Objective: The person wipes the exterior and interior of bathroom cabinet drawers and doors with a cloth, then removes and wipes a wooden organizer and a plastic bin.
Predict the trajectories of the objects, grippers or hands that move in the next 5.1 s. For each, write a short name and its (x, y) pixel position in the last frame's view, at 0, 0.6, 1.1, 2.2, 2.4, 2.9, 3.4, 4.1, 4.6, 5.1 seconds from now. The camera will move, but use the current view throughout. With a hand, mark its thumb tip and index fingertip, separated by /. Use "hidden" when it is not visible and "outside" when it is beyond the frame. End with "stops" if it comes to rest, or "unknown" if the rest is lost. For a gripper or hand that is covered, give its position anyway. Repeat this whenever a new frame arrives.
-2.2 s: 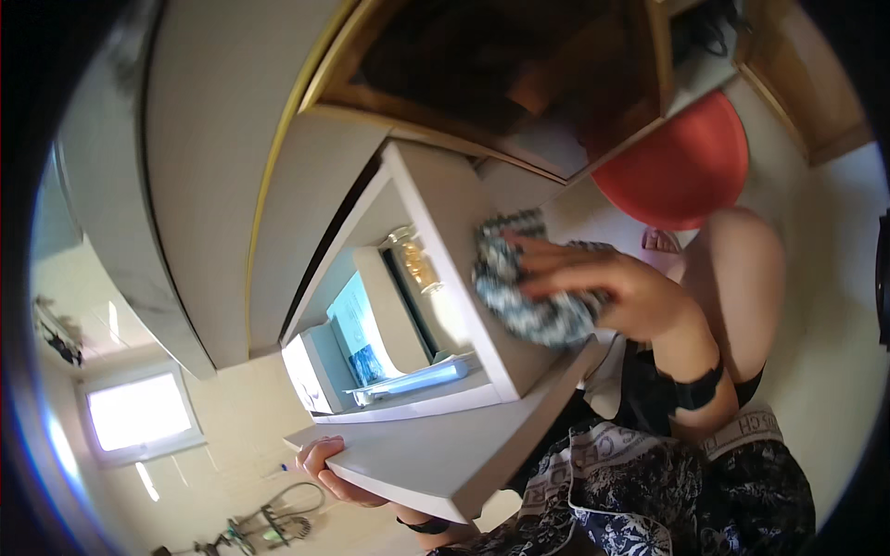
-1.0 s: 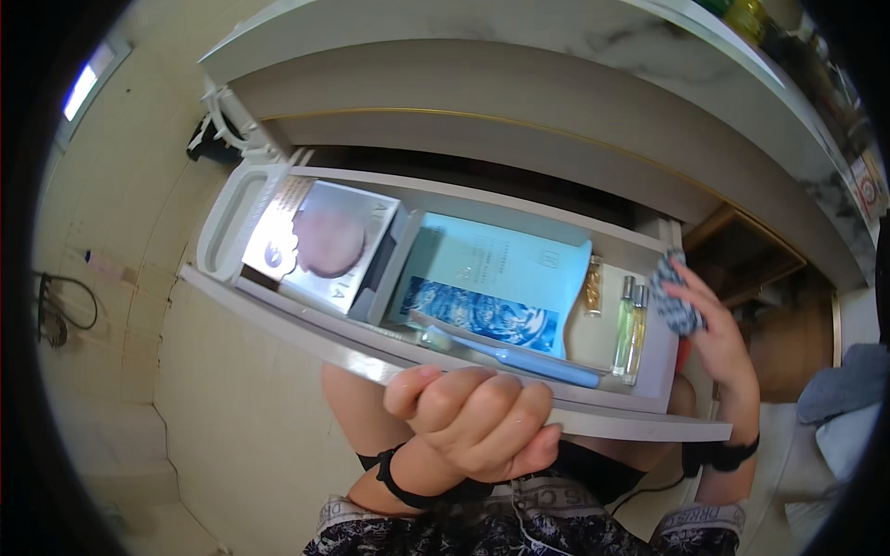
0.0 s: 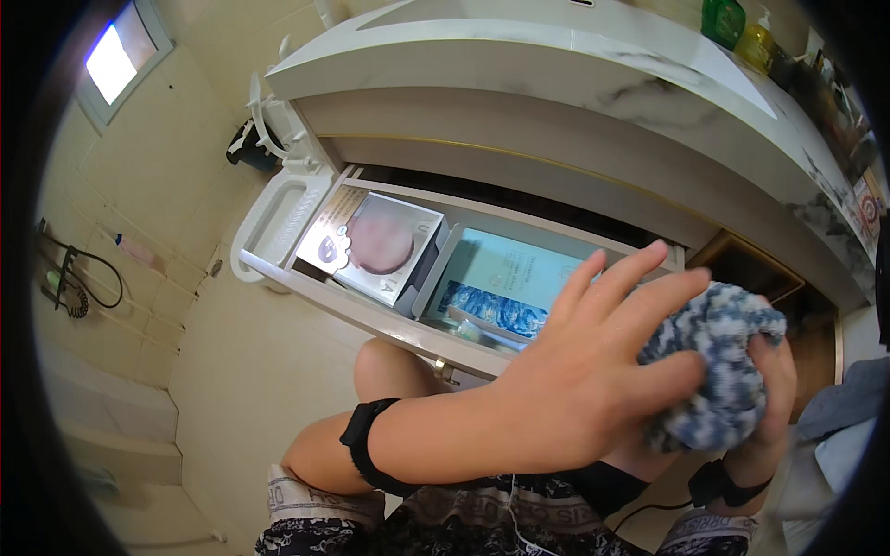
blue and white striped cloth: (716, 361) (703, 276) (683, 267) (295, 209) (328, 203) (291, 313) (356, 303) (432, 279) (395, 243) (587, 323)
beige drawer with boxes and perfume vials: (459, 285) (589, 354) (578, 328) (435, 294) (446, 297) (452, 290) (482, 223) (495, 206) stops
beige drawer with pink packets: hidden hidden hidden hidden hidden hidden (470, 282) (498, 268) (492, 277) (491, 297)
left hand: (658, 406)/(680, 367) (653, 276)/(703, 240) (652, 280)/(682, 278) (281, 201)/(303, 190) (317, 202)/(329, 185) (283, 304)/(298, 294) (343, 300)/(355, 286) (415, 281)/(423, 261) (383, 252)/(380, 230) (586, 377)/(592, 365)
right hand: (761, 334)/(731, 300) (673, 411)/(693, 379) (658, 429)/(674, 417) (712, 408)/(705, 409) (726, 415)/(716, 429) (730, 397)/(730, 379) (579, 311)/(573, 305) (492, 274)/(504, 293) (477, 292)/(484, 309) (465, 328)/(473, 340)

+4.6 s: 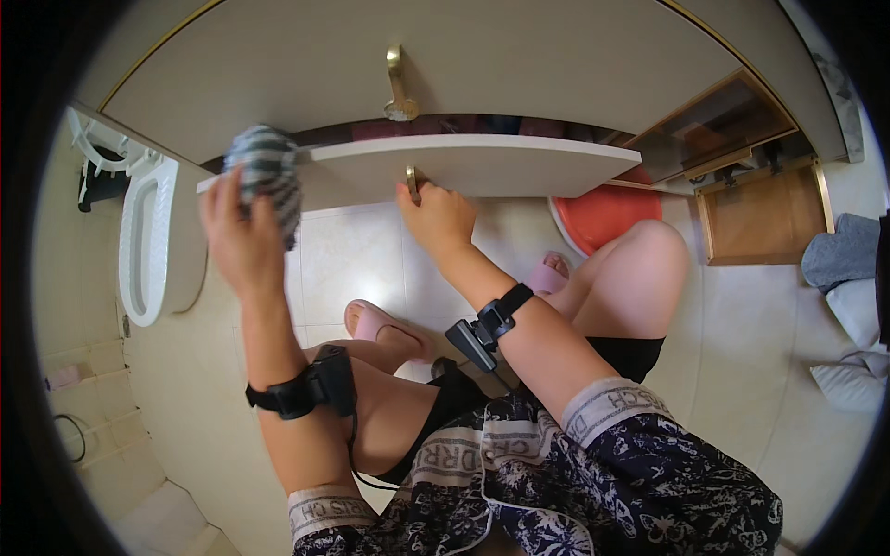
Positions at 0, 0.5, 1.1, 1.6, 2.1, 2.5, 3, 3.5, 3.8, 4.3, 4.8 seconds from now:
blue and white striped cloth: (267, 174) (577, 181) (248, 206) (269, 256) (217, 256) (216, 251) (342, 178) (529, 202) (525, 236) (634, 208) (651, 198)
beige drawer with pink packets: (414, 161) (421, 189) (422, 191) (407, 180) (403, 177) (401, 180) (422, 174) (473, 178) (473, 178) (490, 169) (485, 168)
left hand: (257, 195)/(241, 166) (599, 249)/(602, 233) (252, 233)/(262, 205) (257, 250)/(254, 224) (205, 257)/(201, 229) (200, 255)/(197, 231) (341, 226)/(356, 199) (514, 246)/(526, 195) (477, 211)/(508, 194) (446, 163)/(446, 163) (414, 162)/(423, 161)
right hand: (400, 189)/(417, 207) (403, 240)/(418, 250) (413, 240)/(429, 241) (426, 233)/(436, 241) (426, 248)/(434, 252) (419, 255)/(430, 257) (407, 246)/(425, 254) (542, 265)/(525, 213) (539, 250)/(534, 219) (615, 226)/(629, 215) (650, 223)/(673, 214)

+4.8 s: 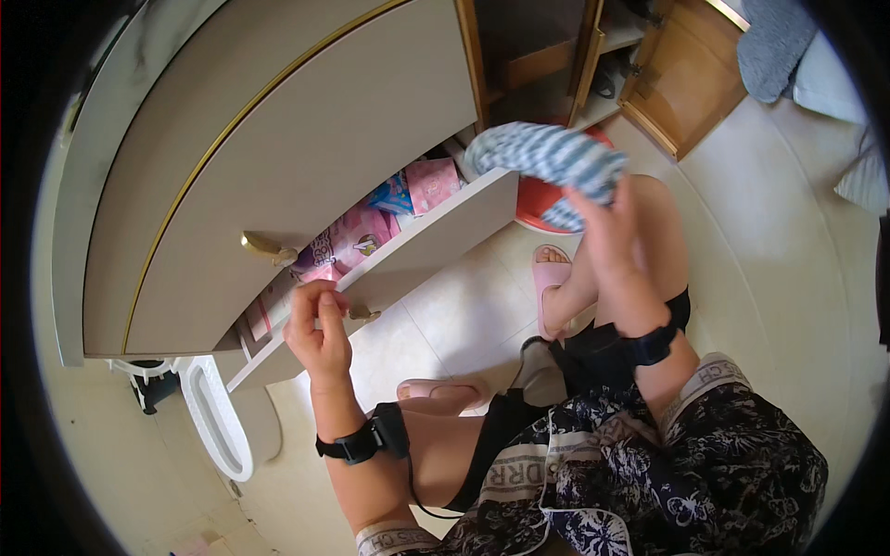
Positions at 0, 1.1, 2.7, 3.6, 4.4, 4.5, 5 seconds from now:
blue and white striped cloth: (552, 160) (438, 176) (433, 242) (325, 247) (342, 298) (314, 320) (306, 319)
beige drawer with pink packets: (362, 264) (332, 266) (343, 259) stops
left hand: (316, 292)/(323, 286) (303, 313)/(275, 293) (351, 345)/(335, 323) (343, 268)/(296, 253) (324, 303)/(317, 316) (305, 328)/(300, 342) (297, 330)/(294, 345)
right hand: (566, 185)/(589, 156) (435, 195)/(437, 152) (444, 248)/(421, 234) (378, 169)/(366, 169) (414, 166)/(403, 170) (418, 173)/(407, 177) (415, 194)/(405, 200)

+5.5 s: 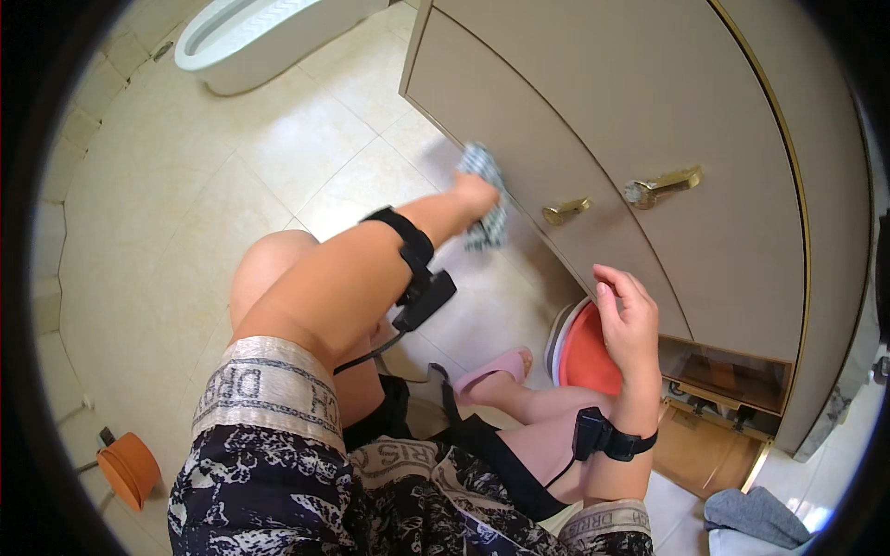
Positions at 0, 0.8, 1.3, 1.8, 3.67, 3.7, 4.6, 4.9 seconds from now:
blue and white striped cloth: (485, 192) (455, 170) (583, 333) (730, 364) (586, 427) (590, 439) (736, 448) (778, 369)
gold-framed glass cabinet door: (723, 375) (723, 375) (723, 375) (723, 375) (706, 377) (707, 380) stops
left hand: (505, 197)/(475, 188) (448, 150)/(444, 150) (601, 305)/(594, 315) (642, 307)/(635, 304) (603, 411)/(598, 368) (605, 414)/(599, 372) (610, 419)/(613, 407) (611, 417)/(615, 405)
right hand: (604, 286)/(602, 272) (617, 353)/(619, 338) (577, 345)/(619, 303) (707, 371)/(736, 371) (583, 440)/(636, 423) (581, 447)/(636, 426) (709, 479)/(735, 446) (754, 397)/(782, 352)

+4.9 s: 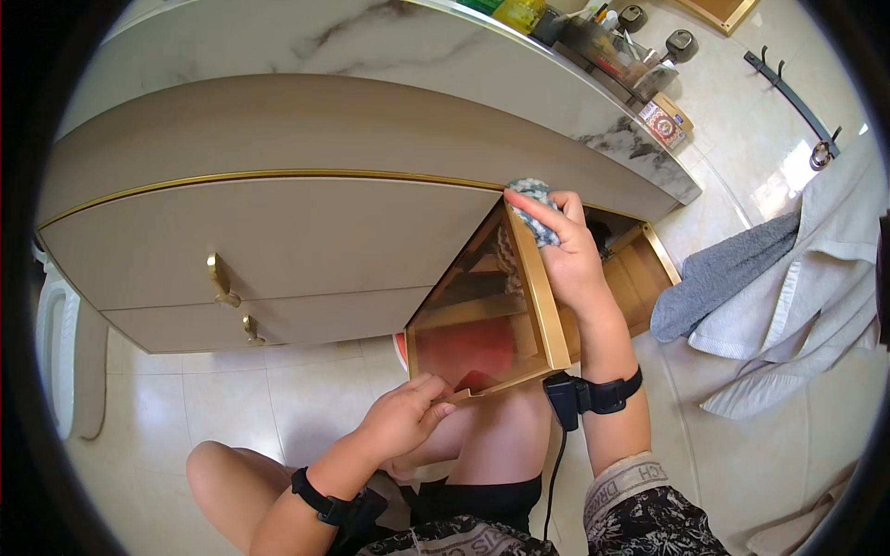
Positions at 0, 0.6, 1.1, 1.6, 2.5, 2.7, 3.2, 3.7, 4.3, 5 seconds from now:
blue and white striped cloth: (535, 208) (538, 219) (459, 309) (507, 296) (440, 378) (415, 405) (430, 366) (452, 379) (435, 453) (461, 391)
gold-framed glass cabinet door: (480, 309) (481, 309) (533, 301) (453, 321) (453, 332) (449, 337) (453, 335) (459, 338) (450, 342) (466, 342)
left hand: (450, 408)/(444, 397) (449, 407)/(448, 393) (406, 460)/(412, 353) (509, 350)/(507, 285) (436, 392)/(440, 366) (418, 404)/(423, 391) (420, 394)/(442, 374) (442, 393)/(452, 376) (436, 416)/(438, 408) (468, 450)/(472, 423)
right hand: (549, 252)/(514, 197) (552, 252)/(515, 204) (486, 433)/(428, 386) (582, 339)/(585, 275) (598, 342)/(571, 311) (591, 331)/(567, 305) (589, 326)/(569, 300) (594, 333)/(574, 304) (583, 327)/(568, 302) (606, 331)/(582, 291)

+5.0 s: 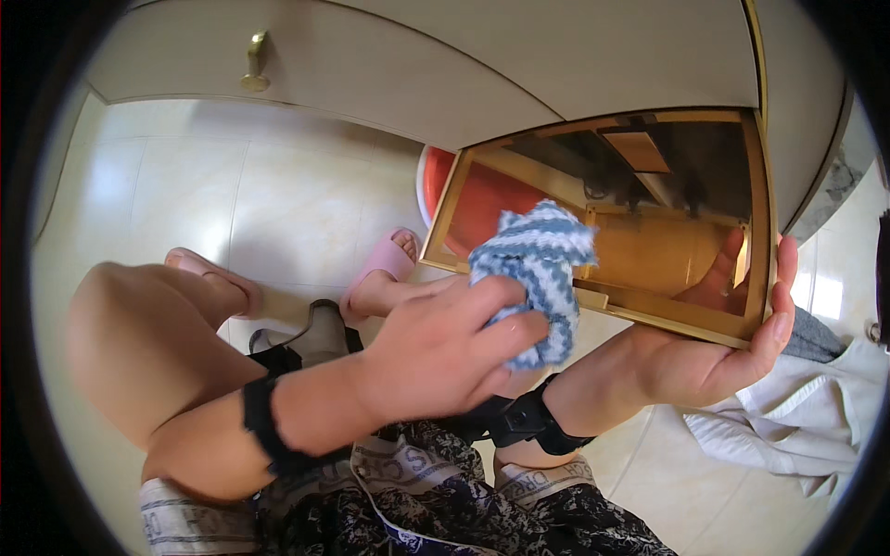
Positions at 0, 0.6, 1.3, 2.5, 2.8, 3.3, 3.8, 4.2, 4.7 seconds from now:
blue and white striped cloth: (535, 275) (412, 248) (496, 256) (587, 172) (522, 158) (400, 250) (349, 214) (348, 206) (336, 278)
gold-framed glass cabinet door: (605, 220) (586, 212) (589, 211) (600, 224) (594, 206) (612, 206) (601, 217) (601, 101) (451, 41)
left hand: (504, 359)/(537, 330) (408, 288)/(423, 276) (495, 326)/(538, 324) (575, 194)/(595, 146) (523, 153)/(518, 112) (414, 210)/(403, 219) (335, 156)/(358, 163) (329, 147)/(368, 149) (334, 242)/(352, 246)
right hand: (778, 329)/(789, 274) (775, 307)/(778, 255) (775, 319)/(782, 263) (783, 323)/(788, 275) (783, 346)/(792, 285) (773, 299)/(780, 251) (744, 250)/(750, 243) (733, 225)/(736, 231) (417, 258)/(415, 231)

